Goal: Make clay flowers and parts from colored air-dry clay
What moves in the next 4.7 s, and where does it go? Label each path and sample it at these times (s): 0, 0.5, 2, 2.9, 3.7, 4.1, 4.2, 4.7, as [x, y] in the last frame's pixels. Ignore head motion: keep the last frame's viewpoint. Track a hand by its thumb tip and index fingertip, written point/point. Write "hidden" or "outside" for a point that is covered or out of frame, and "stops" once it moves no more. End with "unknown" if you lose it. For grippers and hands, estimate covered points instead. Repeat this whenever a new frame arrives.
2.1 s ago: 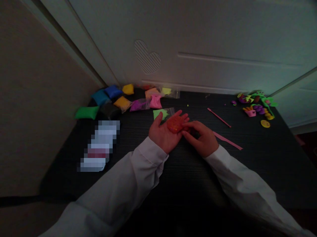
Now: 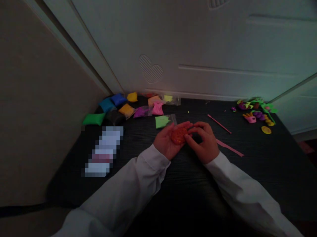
flat red clay disc: [179, 136] [203, 119] [205, 123] stops
pink clay scrap: hidden [184, 127] [188, 131] [188, 135] [190, 135] [187, 131] [186, 129] [185, 128]
left hand: [175, 124]/[188, 123] [183, 131]/[184, 125] [190, 134]/[188, 131] [188, 132]/[191, 134] [189, 134]/[189, 135] [187, 130]/[187, 132] [186, 129]/[186, 130] [184, 127]/[185, 128]
right hand: [188, 137]/[188, 133] [210, 120]/[211, 118] [222, 123]/[221, 122] [192, 140]/[190, 135] [191, 140]/[189, 133] [213, 126]/[209, 121] [216, 123]/[211, 116] [210, 125]/[202, 123]

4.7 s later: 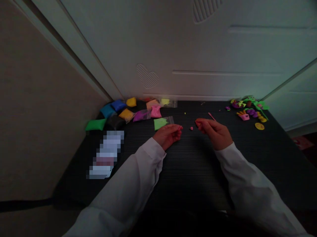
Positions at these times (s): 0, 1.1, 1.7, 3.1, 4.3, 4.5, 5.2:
tiny pink clay ball: hidden [201, 127] [191, 145] hidden [192, 134] [199, 137] [194, 133]
right hand: [203, 124]/[197, 122] [202, 125]/[198, 126] [187, 148]/[192, 146] [187, 168]/[183, 154] [194, 138]/[191, 135] [195, 139]/[198, 138] [198, 138]/[193, 133]

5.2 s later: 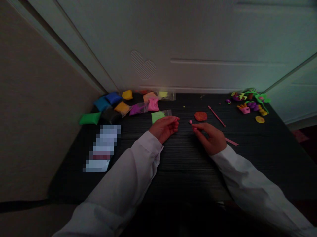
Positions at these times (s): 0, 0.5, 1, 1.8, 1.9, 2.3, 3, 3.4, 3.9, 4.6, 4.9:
pink clay scrap: [178, 118] [178, 119] [179, 119] [178, 118] [178, 118] [178, 118] [180, 120] [181, 122] stops
tiny pink clay ball: [193, 126] [196, 132] [195, 129] [194, 123] [198, 125] [203, 123] [205, 123] [207, 122] [209, 121] [201, 126] [198, 127]
right hand: [197, 132]/[192, 127] [193, 135]/[196, 132] [197, 133]/[193, 132] [198, 131]/[194, 123] [200, 129]/[195, 121] [204, 125]/[200, 122] [212, 122]/[209, 126] [208, 122]/[203, 123] [210, 120]/[207, 125] [211, 119]/[214, 131] [199, 130]/[197, 128]

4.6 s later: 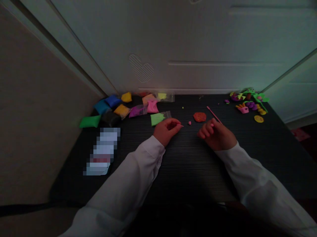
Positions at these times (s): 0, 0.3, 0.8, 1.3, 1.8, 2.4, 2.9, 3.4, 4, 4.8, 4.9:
pink clay scrap: [181, 125] [181, 125] [181, 125] [184, 131] [187, 133] [183, 127] stops
tiny pink clay ball: [201, 127] [198, 128] [191, 135] stops
left hand: [183, 126]/[181, 125] [183, 127]/[181, 125] [183, 127]/[181, 125] [187, 134]/[185, 129] [189, 137]/[188, 135] [183, 126]/[182, 127] stops
right hand: [210, 120]/[213, 131] [199, 131]/[197, 129] [191, 138]/[191, 134] [199, 131]/[197, 125] [192, 139]/[187, 134] [206, 126]/[202, 120] [200, 131]/[204, 132] [203, 128]/[205, 123] [210, 122]/[205, 123] [209, 123]/[206, 127] [205, 126]/[206, 125]

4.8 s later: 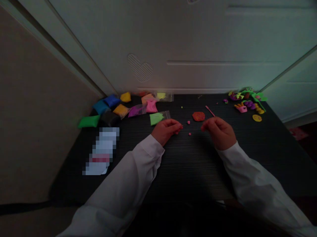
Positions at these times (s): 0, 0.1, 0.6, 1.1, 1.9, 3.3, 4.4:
tiny pink clay ball: hidden hidden [207, 120] [206, 120] hidden [204, 120] [195, 135]
right hand: [207, 123]/[205, 126] [203, 125]/[204, 124] [206, 122]/[205, 117] [208, 121]/[204, 120] [204, 125]/[206, 123] [204, 123]/[199, 122] [197, 139]/[195, 132]

